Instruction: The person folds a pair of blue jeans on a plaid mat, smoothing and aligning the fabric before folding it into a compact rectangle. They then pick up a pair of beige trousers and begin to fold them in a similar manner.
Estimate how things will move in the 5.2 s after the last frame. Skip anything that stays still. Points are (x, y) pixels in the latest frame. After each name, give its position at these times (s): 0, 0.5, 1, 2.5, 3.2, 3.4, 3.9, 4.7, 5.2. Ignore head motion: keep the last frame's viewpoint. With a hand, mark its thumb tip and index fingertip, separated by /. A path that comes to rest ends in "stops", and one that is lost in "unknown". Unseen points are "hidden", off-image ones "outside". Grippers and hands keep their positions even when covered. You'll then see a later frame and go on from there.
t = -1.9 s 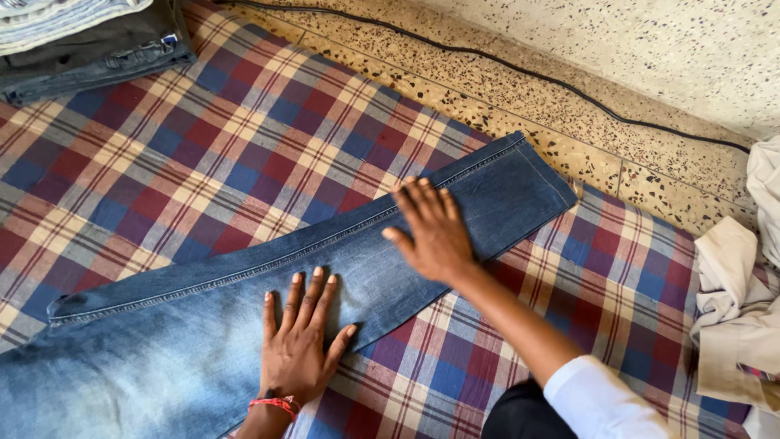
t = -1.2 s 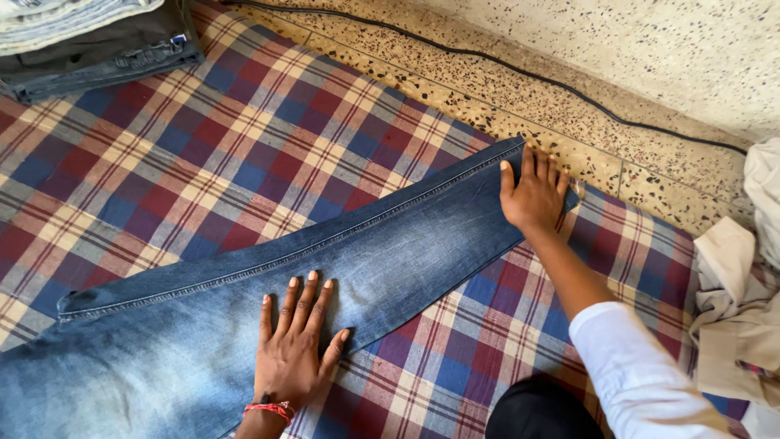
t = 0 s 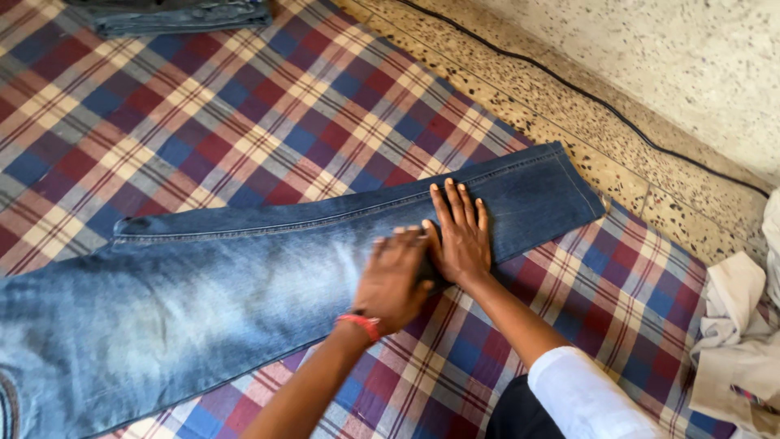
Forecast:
left hand: (428, 285)/(422, 233) (389, 265)/(364, 219) (308, 276)/(276, 236) (224, 254)/(156, 228) (211, 245)/(141, 215) (210, 247)/(142, 216) (192, 245)/(136, 212) (115, 329)/(36, 310) outside
right hand: (425, 220)/(437, 182) (422, 220)/(437, 183) (420, 219)/(437, 183) (295, 262)/(307, 215) (295, 260)/(307, 215) (294, 259)/(306, 214) (212, 312)/(214, 258) (194, 312)/(194, 258) (187, 318)/(190, 263)

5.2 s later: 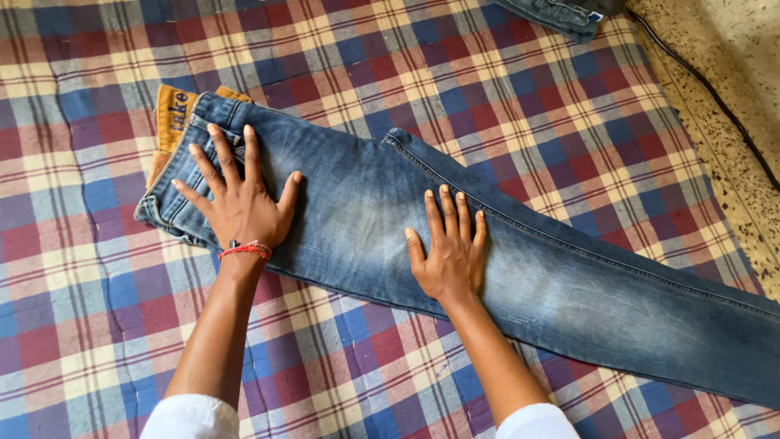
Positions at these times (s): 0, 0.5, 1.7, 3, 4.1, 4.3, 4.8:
left hand: (301, 174)/(246, 125) (292, 171)/(239, 122) (260, 157)/(226, 112) (420, 189)/(410, 148) (422, 196)/(408, 149) (453, 213)/(426, 168) (519, 267)/(508, 218)
right hand: (408, 230)/(432, 190) (404, 227)/(426, 192) (273, 194)/(275, 143) (398, 208)/(427, 167) (488, 272)/(519, 235) (485, 267)/(517, 230) (506, 272)/(530, 233)

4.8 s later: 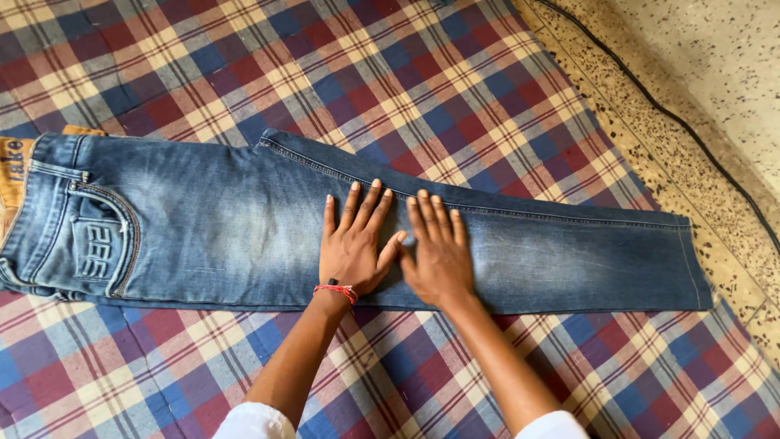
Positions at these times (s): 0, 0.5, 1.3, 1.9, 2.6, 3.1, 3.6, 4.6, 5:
left hand: (403, 233)/(385, 187) (398, 228)/(378, 182) (492, 270)/(483, 215) (487, 266)/(478, 212) (488, 264)/(479, 212) (488, 263)/(478, 213) (488, 261)/(478, 211) (492, 255)/(485, 213) (551, 287)/(564, 244)
right hand: (399, 240)/(414, 197) (482, 247)/(511, 208) (508, 241)/(528, 201) (598, 225)/(628, 199) (650, 252)/(680, 232) (638, 249)/(680, 239) (523, 260)/(544, 223) (553, 245)/(564, 211) (574, 244)/(575, 216)

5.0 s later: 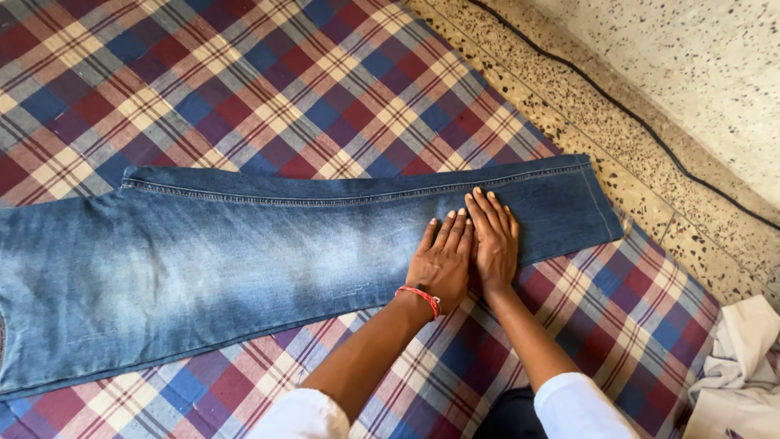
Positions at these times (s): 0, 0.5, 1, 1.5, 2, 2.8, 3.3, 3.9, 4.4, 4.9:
left hand: (462, 266)/(466, 222) (415, 249)/(388, 206) (304, 256)/(269, 215) (303, 255)/(275, 216) (301, 258)/(275, 215) (226, 208)/(170, 171) (241, 287)/(203, 244) (226, 291)/(210, 251) (209, 226)/(157, 180) (182, 281)/(139, 238)
right hand: (475, 220)/(470, 193) (467, 220)/(469, 195) (457, 218)/(467, 185) (377, 242)/(394, 195) (321, 249)/(337, 202) (323, 248)/(339, 201) (323, 244)/(340, 199) (236, 280)/(245, 226) (234, 278)/(240, 226) (231, 278)/(239, 225)

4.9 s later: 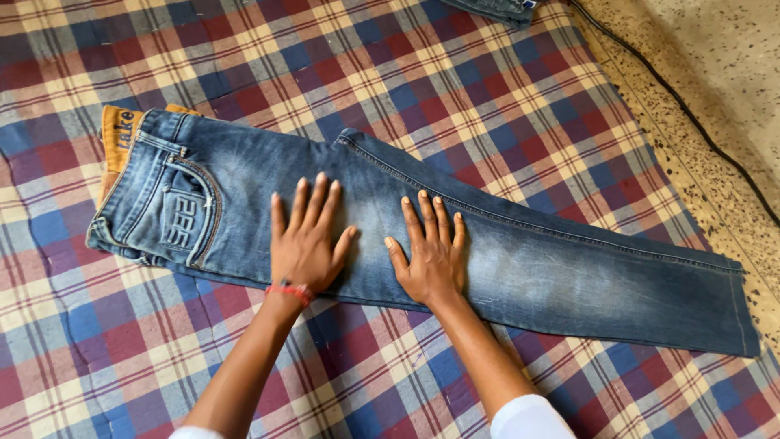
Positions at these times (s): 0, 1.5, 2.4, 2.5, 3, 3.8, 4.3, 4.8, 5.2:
left hand: (354, 228)/(333, 181) (224, 197)/(171, 160) (223, 195)/(167, 155) (221, 197)/(167, 156) (327, 218)/(309, 174) (356, 217)/(352, 180) (362, 212)/(346, 172) (520, 274)/(528, 230) (521, 272)/(516, 222)
right hand: (389, 240)/(408, 196) (251, 252)/(241, 198) (345, 235)/(359, 192) (359, 239)/(373, 197) (359, 235)/(374, 193) (428, 250)/(444, 210) (516, 268)/(543, 230) (523, 263)/(543, 226) (570, 260)/(599, 228)

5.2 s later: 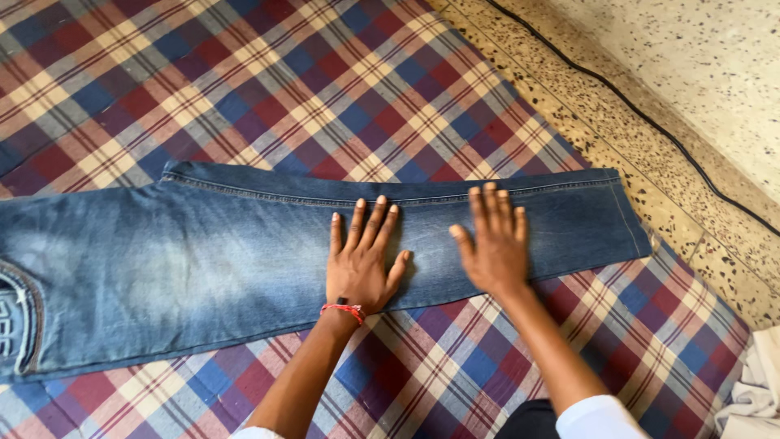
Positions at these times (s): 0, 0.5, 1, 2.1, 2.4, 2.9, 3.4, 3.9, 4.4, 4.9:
faded blue jeans: (274, 256) (274, 256) (274, 256) (279, 252) (274, 243) (267, 241) (270, 241) stops
left hand: (407, 251)/(391, 204) (406, 250)/(387, 203) (401, 250)/(383, 203) (364, 242)/(365, 247) (380, 238)/(358, 235) (368, 274)/(347, 279) (352, 271)/(330, 276) (340, 267)/(322, 269) (410, 266)/(413, 219) (406, 234)/(379, 185)
right hand: (456, 225)/(477, 187) (545, 197)/(573, 171) (593, 223)/(647, 237) (447, 239)/(442, 226) (487, 190)/(493, 176) (447, 205)/(458, 174) (434, 215)/(446, 181) (423, 219)/(437, 185) (425, 218)/(440, 181) (430, 217)/(469, 183)

